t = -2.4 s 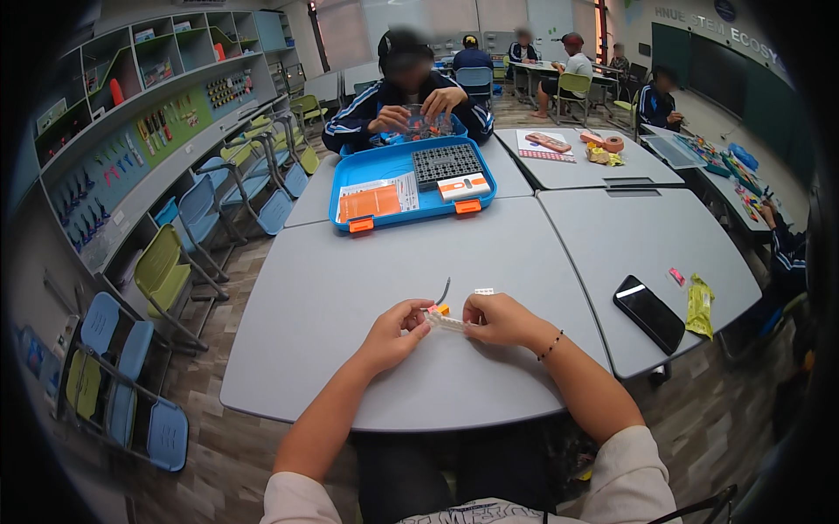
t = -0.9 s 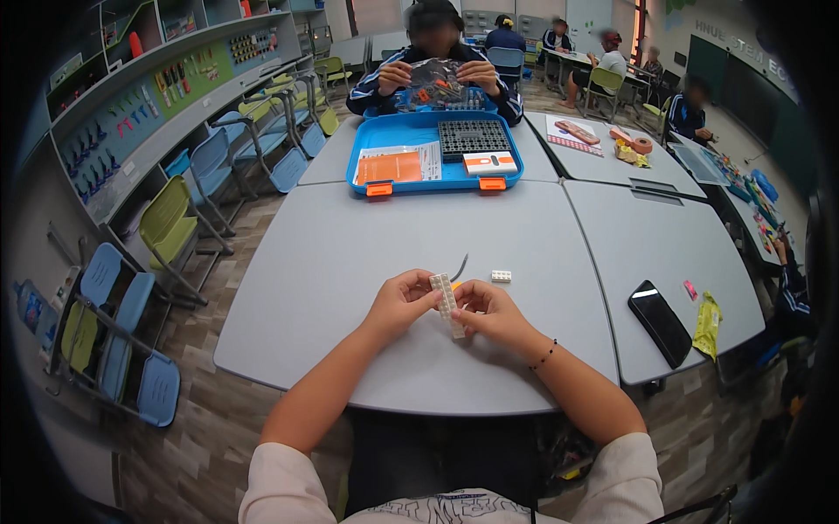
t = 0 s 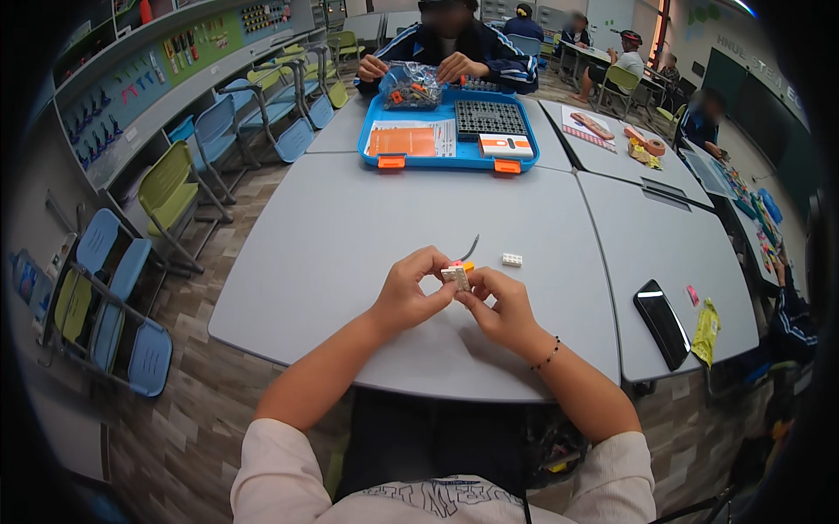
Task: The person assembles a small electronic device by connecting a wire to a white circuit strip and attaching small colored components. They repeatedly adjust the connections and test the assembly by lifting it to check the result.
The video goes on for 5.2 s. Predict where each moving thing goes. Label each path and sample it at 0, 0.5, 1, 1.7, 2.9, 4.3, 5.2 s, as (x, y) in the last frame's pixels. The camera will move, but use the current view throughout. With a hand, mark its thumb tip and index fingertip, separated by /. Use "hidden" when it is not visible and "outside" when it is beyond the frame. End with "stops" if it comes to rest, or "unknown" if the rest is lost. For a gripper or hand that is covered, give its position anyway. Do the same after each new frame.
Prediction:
long white building plate: (456, 279) (456, 281) (432, 269) (439, 275) (450, 286) (442, 268) (451, 270)
small white brick: (513, 259) (513, 259) hidden hidden (465, 271) (429, 246) (433, 256)
left hand: (454, 286)/(452, 276) (452, 281)/(451, 273) (440, 252)/(453, 262) (443, 260)/(442, 250) (463, 288)/(460, 273) (440, 252)/(440, 245) (450, 265)/(451, 258)
right hand: (457, 296)/(460, 283) (455, 300)/(459, 287) (483, 274)/(486, 256) (504, 264)/(504, 254) (468, 281)/(464, 264) (470, 269)/(468, 267) (458, 276)/(459, 272)

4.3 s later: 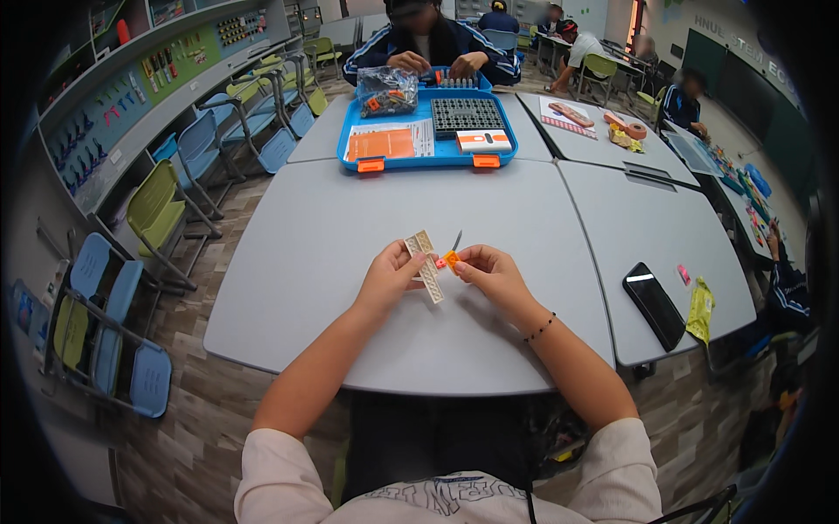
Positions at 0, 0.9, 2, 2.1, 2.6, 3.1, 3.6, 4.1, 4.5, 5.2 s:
long white building plate: (427, 267) (436, 268) (441, 262) (435, 258) (394, 270) (394, 276) (397, 289) (404, 303) stops
small white brick: (412, 246) (415, 255) (418, 258) (410, 248) hidden hidden hidden (400, 272) (401, 278) (407, 282)
orange brick: (452, 259) (441, 266) (438, 277) (428, 271) (414, 274) (399, 277) (402, 291) hidden hidden hidden
small pink piece: (440, 263) hidden hidden hidden (442, 268) (452, 258) (435, 271) (411, 293) (408, 298) (411, 303)
left hand: (423, 252)/(424, 244) (435, 263)/(435, 257) (427, 259)/(427, 240) (417, 248)/(422, 234) (391, 242)/(405, 237) (401, 245)/(418, 238) (393, 231)/(411, 259) (382, 231)/(402, 278) (378, 235)/(403, 284) (396, 240)/(409, 293)
right hand: (455, 266)/(453, 264) (444, 274)/(445, 269) (460, 278)/(453, 265) (458, 275)/(450, 265) (450, 274)/(444, 266) (451, 266)/(453, 259) (437, 279)/(435, 274) (416, 300)/(415, 300) (413, 310)/(418, 306) (424, 311)/(427, 307)

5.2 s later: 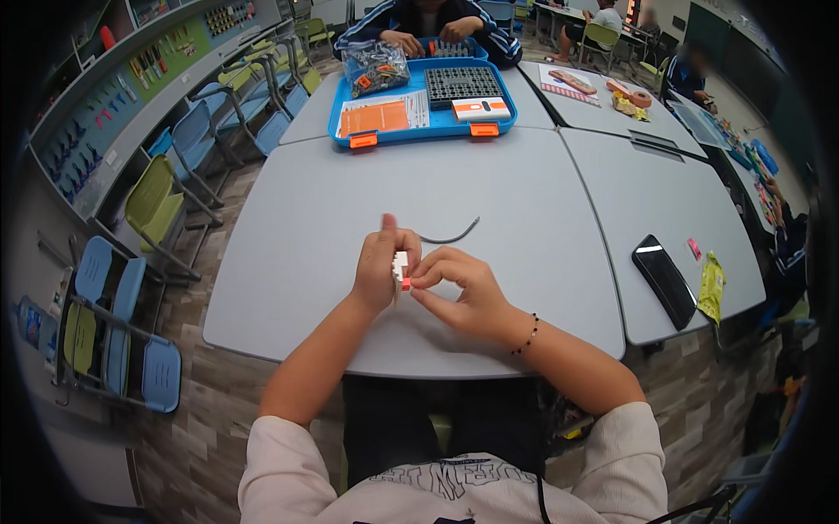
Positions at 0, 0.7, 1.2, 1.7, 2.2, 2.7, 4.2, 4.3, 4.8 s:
long white building plate: (396, 278) (409, 297) (410, 263) (423, 276) (425, 272) (418, 255) (421, 223) (421, 219) (444, 243)
small white brick: (401, 259) hidden hidden hidden hidden hidden (389, 220) (390, 219) (415, 242)
orange brick: hidden hidden hidden (427, 279) (426, 285) (424, 261) (415, 237) (418, 234) (440, 258)
small pink piece: (406, 282) hidden hidden (442, 260) (450, 265) (461, 239) (457, 230) (457, 229) (473, 220)
gray flexible wire: (452, 240) (439, 241) stops
left hand: (388, 215)/(405, 270) (423, 277)/(420, 268) (424, 262)/(424, 251) (442, 256)/(449, 257) (440, 266)/(454, 265) (418, 237)/(444, 226) (406, 215)/(411, 220) (408, 218)/(412, 222) (428, 239)/(432, 245)
right hand: (421, 289)/(425, 284) (462, 247)/(458, 234) (457, 249)/(459, 239) (443, 270)/(457, 263) (451, 270)/(461, 268) (467, 232)/(459, 247) (460, 234)/(457, 228) (461, 233)/(458, 226) (472, 226)/(466, 216)

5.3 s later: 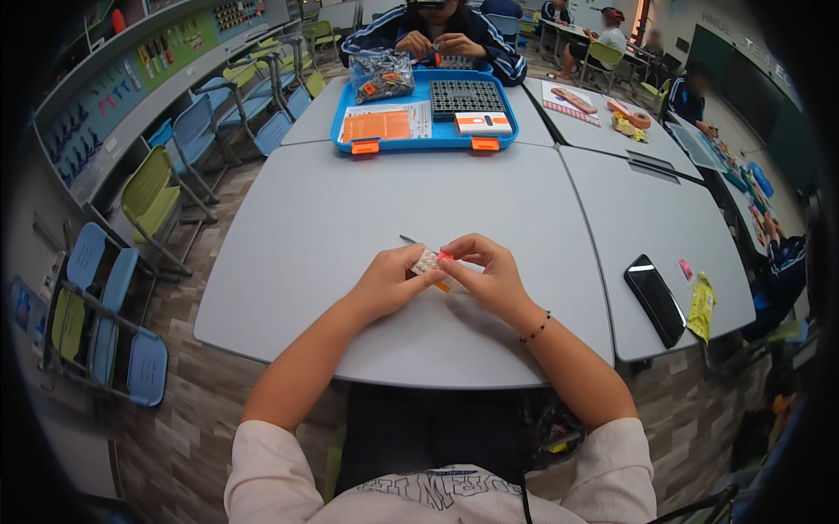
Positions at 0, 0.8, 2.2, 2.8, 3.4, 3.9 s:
long white building plate: (434, 266) (441, 273) (441, 292) (440, 283) (427, 276) (433, 275)
small pink piece: (444, 257) (437, 261) (426, 267) (424, 262) (420, 260) (429, 263)
left hand: (442, 273)/(431, 272) (439, 269)/(439, 269) (426, 264)/(433, 277) (421, 261)/(427, 273) (418, 262)/(418, 256) (424, 264)/(428, 259)
right hand: (445, 260)/(447, 254) (445, 266)/(444, 264) (432, 273)/(431, 267) (431, 270)/(431, 263) (427, 266)/(434, 268) (433, 267)/(444, 265)

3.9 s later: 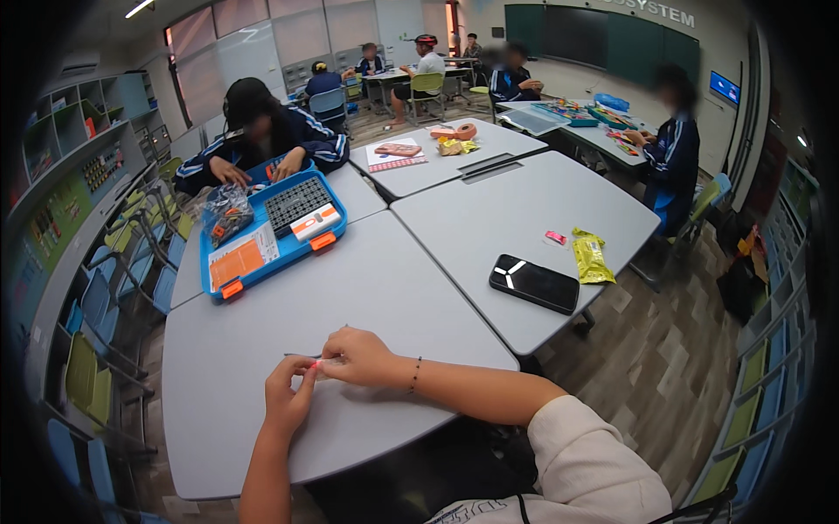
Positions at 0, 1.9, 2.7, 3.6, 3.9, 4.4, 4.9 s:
long white building plate: (324, 373) (350, 366) (343, 362) (314, 394) (309, 397) (320, 402) (325, 373)
orange brick: hidden (348, 376) (339, 373) (300, 396) (295, 397) (306, 402) (314, 383)
small pink piece: (316, 365) (328, 355) (316, 360) (302, 363) (302, 367) (313, 369) (298, 356)
gray flexible wire: (313, 355) (329, 331) (339, 328) (328, 354) (325, 364) (325, 365) (320, 341)
left hand: (312, 369)/(313, 363) (329, 379)/(315, 353) (319, 363)/(315, 350) (300, 367)/(304, 341) (299, 368)/(308, 344) (310, 370)/(319, 350) (295, 354)/(307, 349)
right hand: (320, 368)/(331, 361) (338, 327)/(343, 330) (345, 323)/(348, 324) (336, 356)/(337, 353) (332, 367)/(332, 365) (332, 378)/(336, 376) (327, 345)/(330, 348)

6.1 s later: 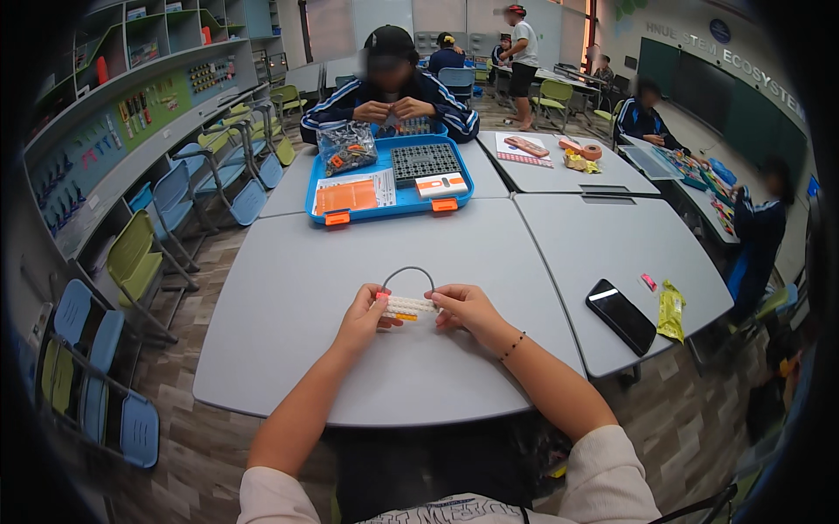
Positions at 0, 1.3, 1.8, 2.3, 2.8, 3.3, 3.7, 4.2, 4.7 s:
long white building plate: (409, 304) (426, 321) (425, 321) (422, 323) (420, 317) (423, 315) (419, 311) (419, 322) (415, 330)
orange brick: (406, 317) (434, 327) (435, 326) (434, 328) (431, 323) (431, 321) (424, 322) (431, 330) hidden
small pink piece: (381, 297) (405, 328) (406, 328) (407, 334) (404, 325) stops
gray flexible wire: (410, 267) (416, 281) (417, 280) (415, 277) (416, 275) (411, 269) (417, 270) (433, 278) (433, 278)
left hand: (382, 293)/(388, 294) (403, 319)/(401, 323) (403, 318)/(400, 323) (400, 314)/(402, 318) (396, 312)/(397, 310) (406, 326)/(399, 320) (396, 315)/(392, 315) (404, 318)/(401, 317) (401, 316)/(401, 318)
right hand: (433, 294)/(425, 298) (440, 291)/(432, 294) (441, 289)/(433, 293) (442, 292)/(433, 292) (443, 288)/(435, 288) (442, 289)/(436, 289) (441, 292)/(436, 290) (420, 327)/(419, 310) (415, 336)/(417, 320)

